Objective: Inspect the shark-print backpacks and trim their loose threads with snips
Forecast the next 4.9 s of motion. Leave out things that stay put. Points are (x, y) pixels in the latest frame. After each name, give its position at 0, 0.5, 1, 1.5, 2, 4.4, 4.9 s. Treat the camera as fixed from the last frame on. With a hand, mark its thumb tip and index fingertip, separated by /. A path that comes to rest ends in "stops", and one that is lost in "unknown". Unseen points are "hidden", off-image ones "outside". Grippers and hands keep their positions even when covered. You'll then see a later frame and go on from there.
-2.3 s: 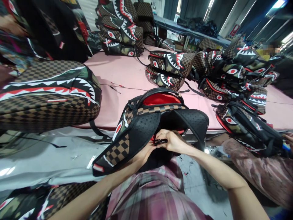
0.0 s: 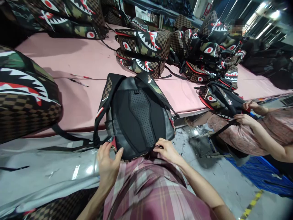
shark-print checkered backpack: (139, 117) (138, 116) (140, 115) (140, 114) (140, 116) (146, 116) (144, 116)
black thread snips: (157, 147) (165, 146) (154, 153) (161, 156) (153, 144) (152, 156) (183, 139)
left hand: (121, 149)/(113, 141) (148, 145)/(149, 148) (146, 144)/(146, 148) (149, 143)/(149, 146) (145, 134)/(145, 136) (139, 140)/(141, 143) unknown
right hand: (156, 148)/(156, 150) (160, 150)/(162, 143) (157, 154)/(156, 152) (163, 159)/(162, 156) (157, 146)/(155, 142) (154, 156)/(149, 157) (181, 140)/(178, 139)

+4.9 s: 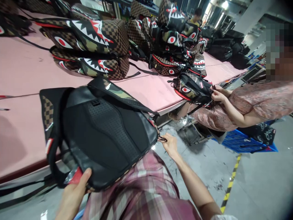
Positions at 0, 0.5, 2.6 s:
shark-print checkered backpack: (107, 129) (104, 130) (88, 128)
black thread snips: (162, 139) (162, 131) (160, 115)
right hand: (160, 141)/(157, 141) (159, 132)/(159, 129) (153, 116)/(153, 118)

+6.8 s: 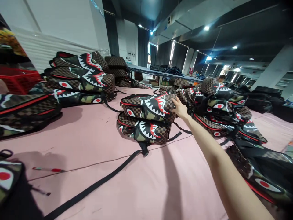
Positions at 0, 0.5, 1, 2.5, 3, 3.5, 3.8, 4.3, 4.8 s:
shark-print checkered backpack: (149, 108) (151, 110) outside hidden hidden hidden hidden hidden hidden
black thread snips: hidden hidden outside outside outside outside hidden hidden (185, 208)
right hand: (174, 111)/(173, 100) (168, 119)/(166, 119) outside outside outside unknown

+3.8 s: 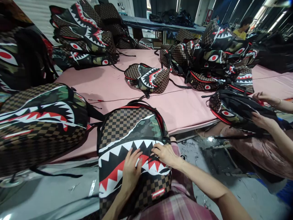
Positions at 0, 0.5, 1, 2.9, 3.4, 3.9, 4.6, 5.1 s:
shark-print checkered backpack: (134, 160) (135, 150) (134, 152) (136, 154) (126, 160) (131, 158) (138, 170) (140, 162)
black thread snips: (154, 156) (172, 157) (169, 117) hidden (169, 119) stops
left hand: (140, 158)/(142, 153) (154, 144)/(147, 135) (148, 141)/(147, 132) (109, 115)/(113, 116) (90, 163)/(88, 183) (116, 137)/(120, 146) (141, 154)/(147, 152) (131, 147)/(125, 140)
right hand: (156, 151)/(151, 149) (165, 155)/(162, 161) (169, 118)/(169, 113) (167, 117)/(165, 117) (158, 186)/(158, 183) (156, 193)/(158, 196) (136, 140)/(134, 133) (153, 137)/(153, 141)

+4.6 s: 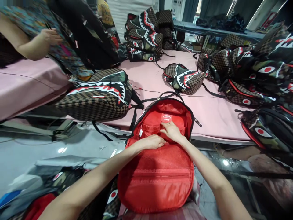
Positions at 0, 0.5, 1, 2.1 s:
shark-print checkered backpack: (158, 156) (160, 151) (160, 145) (163, 139)
black thread snips: (198, 122) (198, 122) hidden (207, 136)
left hand: (164, 144)/(168, 145) (156, 135)/(153, 127) (158, 133)/(154, 126) (145, 117)/(147, 113)
right hand: (163, 130)/(162, 124) (175, 134)/(175, 137) (176, 104)/(175, 105) (207, 135)/(204, 136)

